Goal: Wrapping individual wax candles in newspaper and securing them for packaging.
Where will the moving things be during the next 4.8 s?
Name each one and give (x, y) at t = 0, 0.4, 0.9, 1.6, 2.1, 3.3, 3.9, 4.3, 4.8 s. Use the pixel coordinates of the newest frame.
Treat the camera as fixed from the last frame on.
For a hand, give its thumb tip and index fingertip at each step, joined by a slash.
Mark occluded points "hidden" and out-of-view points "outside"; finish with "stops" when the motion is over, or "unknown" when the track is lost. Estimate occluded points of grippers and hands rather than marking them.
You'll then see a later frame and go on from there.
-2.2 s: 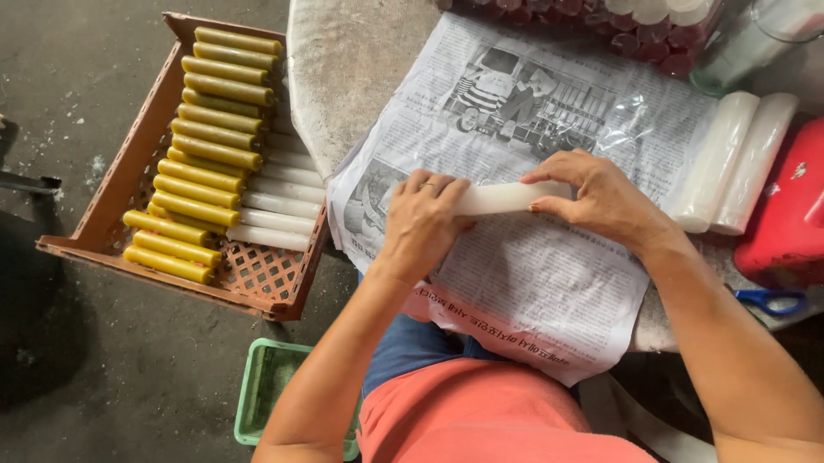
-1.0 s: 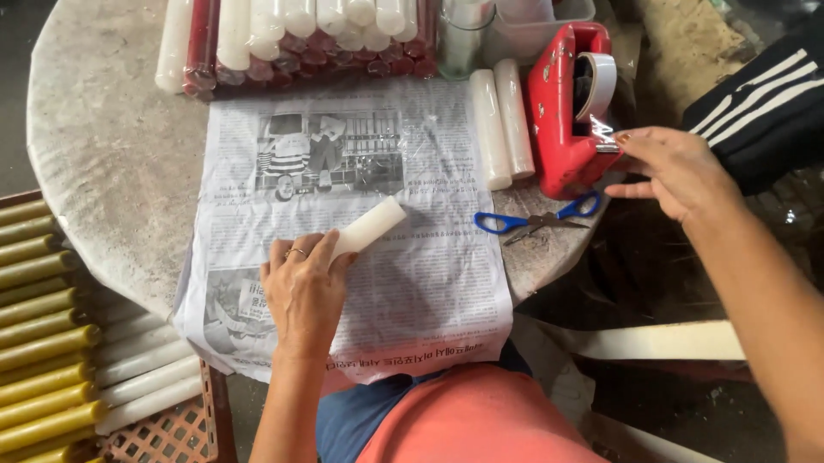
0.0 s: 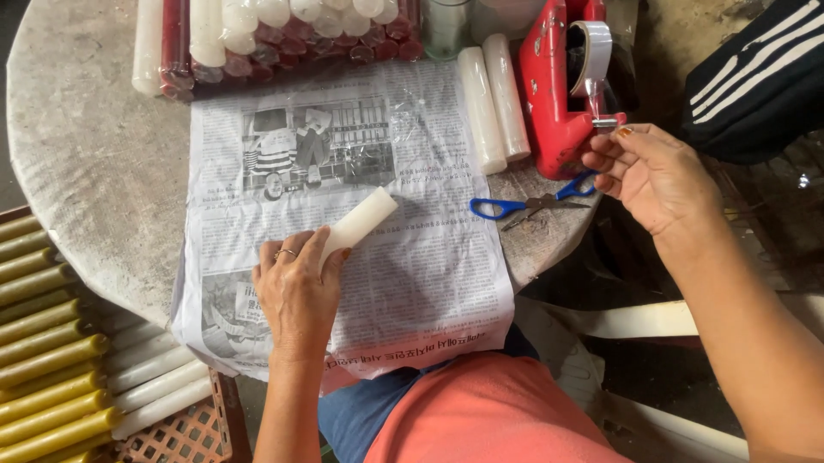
left hand: (339, 251)/(325, 230) (340, 252)/(325, 230) (341, 250)/(325, 230) (341, 250)/(325, 233) (322, 233)/(329, 227) (322, 240)/(299, 209) (300, 221)/(286, 188) (322, 218)/(301, 191) (324, 238)/(319, 222)
right hand: (619, 135)/(618, 134) (613, 153)/(607, 152) (612, 104)/(615, 101) (507, 201)/(496, 194) (342, 236)/(334, 221) (342, 234)/(327, 221) (364, 241)/(356, 220) (362, 246)/(347, 222) (346, 252)/(344, 225)

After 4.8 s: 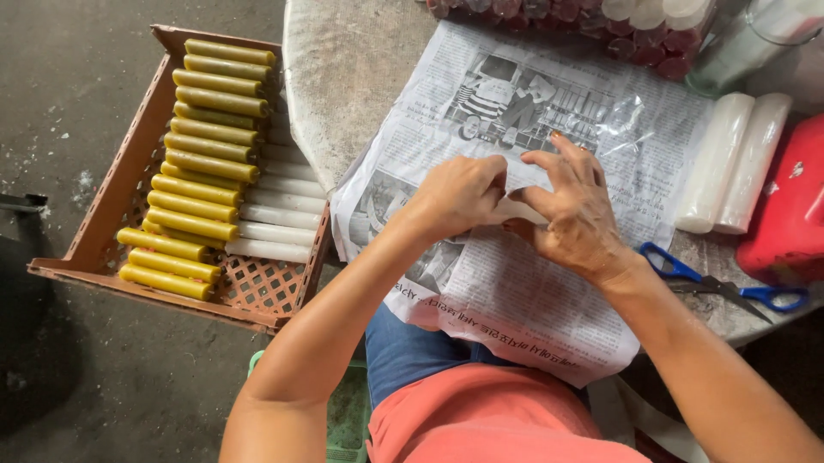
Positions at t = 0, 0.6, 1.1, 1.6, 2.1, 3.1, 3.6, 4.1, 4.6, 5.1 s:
white candle in clear wrap: (510, 210) (543, 226) (538, 217) (551, 212) (556, 210) (545, 194) (546, 190) (544, 196) (583, 169) (596, 184)
left hand: (499, 199)/(499, 183) (527, 234)/(546, 191) (513, 229)/(526, 214) (503, 228)/(540, 207) (508, 220)/(542, 203) (520, 215)/(533, 209) (518, 213)/(530, 182) (558, 198)/(548, 166) (609, 191)/(590, 130) (608, 198)/(604, 154)
right hand: (505, 223)/(519, 198) (547, 241)/(567, 213) (553, 230)/(551, 213) outside outside (538, 190)/(546, 217) (548, 211)/(558, 208) (550, 206)/(558, 200) (553, 205)/(593, 170) outside

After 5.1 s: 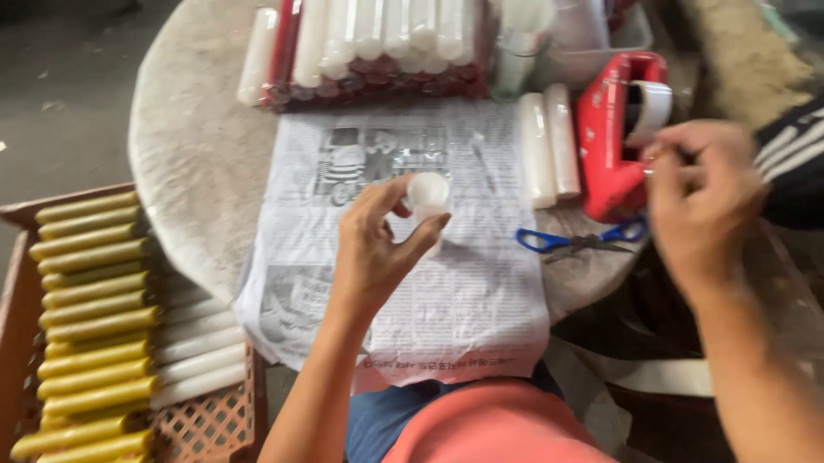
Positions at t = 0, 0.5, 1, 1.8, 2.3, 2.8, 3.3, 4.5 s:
left hand: (442, 218)/(423, 186) (448, 223)/(429, 189) (441, 200)/(426, 171) (440, 194)/(413, 156) (437, 190)/(419, 145) (453, 215)/(435, 172) (457, 232)/(416, 162) (448, 194)/(405, 176)
right hand: (656, 148)/(660, 156) (663, 144)/(667, 150) (631, 204)/(631, 204) (452, 164)/(434, 168) (438, 172)/(437, 163) (438, 183)/(449, 162) (555, 126)/(557, 122) (629, 210)/(627, 215)

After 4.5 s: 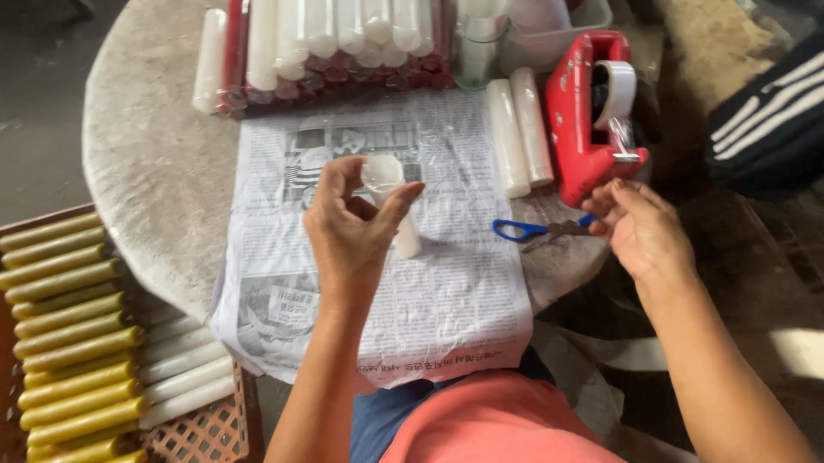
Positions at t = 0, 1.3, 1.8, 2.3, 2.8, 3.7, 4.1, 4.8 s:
white candle in clear wrap: (393, 206) (403, 193) (418, 212) (429, 236) (409, 202) (397, 202) (407, 207) (407, 200)
left hand: (421, 190)/(375, 174) (434, 196)/(405, 153) (439, 227)/(404, 163) (433, 247)/(420, 207) (365, 253)/(349, 218) (420, 204)/(382, 169) (426, 213)/(406, 177) (422, 196)/(399, 157)
right hand: (609, 191)/(607, 197) (413, 169)/(423, 159) (402, 175)/(399, 169) (444, 227)/(427, 249) (393, 235)/(402, 199) (418, 240)/(434, 196) (643, 139)/(639, 141) (623, 186)/(623, 188)

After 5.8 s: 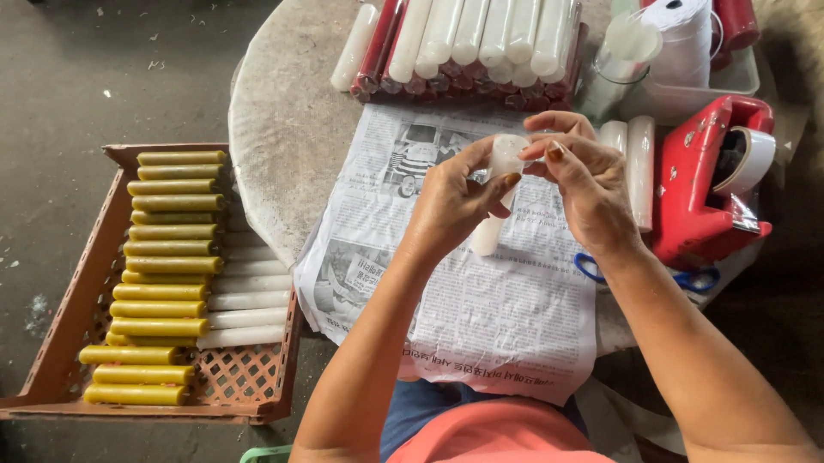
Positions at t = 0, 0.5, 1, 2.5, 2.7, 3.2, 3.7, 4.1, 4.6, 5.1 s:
white candle in clear wrap: (497, 194) (500, 196) (518, 206) (518, 202) (507, 193) (500, 188) (503, 182) (517, 203) (508, 214) (536, 177)
left hand: (517, 178)/(505, 138) (542, 196)/(511, 144) (544, 215)/(537, 165) (545, 212)/(520, 173) (543, 195)/(501, 162) (529, 191)/(500, 144) (526, 189)/(511, 147) (545, 218)/(529, 160) (520, 239)/(488, 161) (550, 207)/(516, 221)
right hand: (554, 148)/(527, 153) (554, 153)/(528, 157) (530, 183)/(546, 168) (710, 258)/(702, 258) (645, 247)/(630, 251) (562, 157)/(532, 163) (540, 159)/(530, 155) (523, 167)/(550, 145) (478, 180)/(468, 182) (634, 207)/(631, 195)

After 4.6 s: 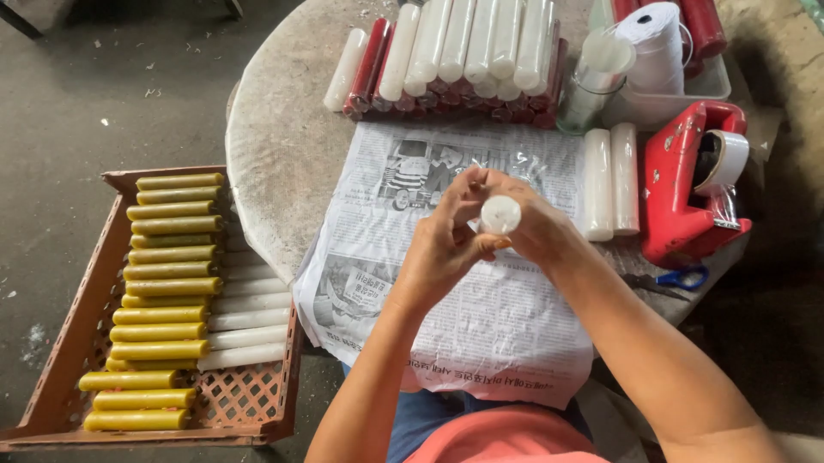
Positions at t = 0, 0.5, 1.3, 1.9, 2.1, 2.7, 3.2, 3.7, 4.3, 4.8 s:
white candle in clear wrap: (497, 221) (523, 185) (581, 182) (581, 182) (581, 182) hidden hidden hidden hidden hidden
white candle: (241, 356) (241, 356) (241, 356) (241, 356) (241, 356) (241, 356) (254, 357) (216, 387) outside outside
left hand: (510, 245)/(475, 172) (539, 213)/(508, 228) (442, 266)/(441, 247) (307, 318)/(307, 299) (289, 325)/(286, 308) (189, 384)/(200, 381) (256, 346)/(233, 376) (210, 398)/(215, 379) outside outside/(229, 456)
right hand: (467, 190)/(458, 192) (618, 209)/(614, 197) (620, 272)/(613, 272) (608, 247)/(602, 251) (601, 208)/(592, 210) (475, 283)/(466, 278) (480, 288)/(476, 290) (433, 319)/(424, 319) outside/(193, 444) outside/(228, 437)

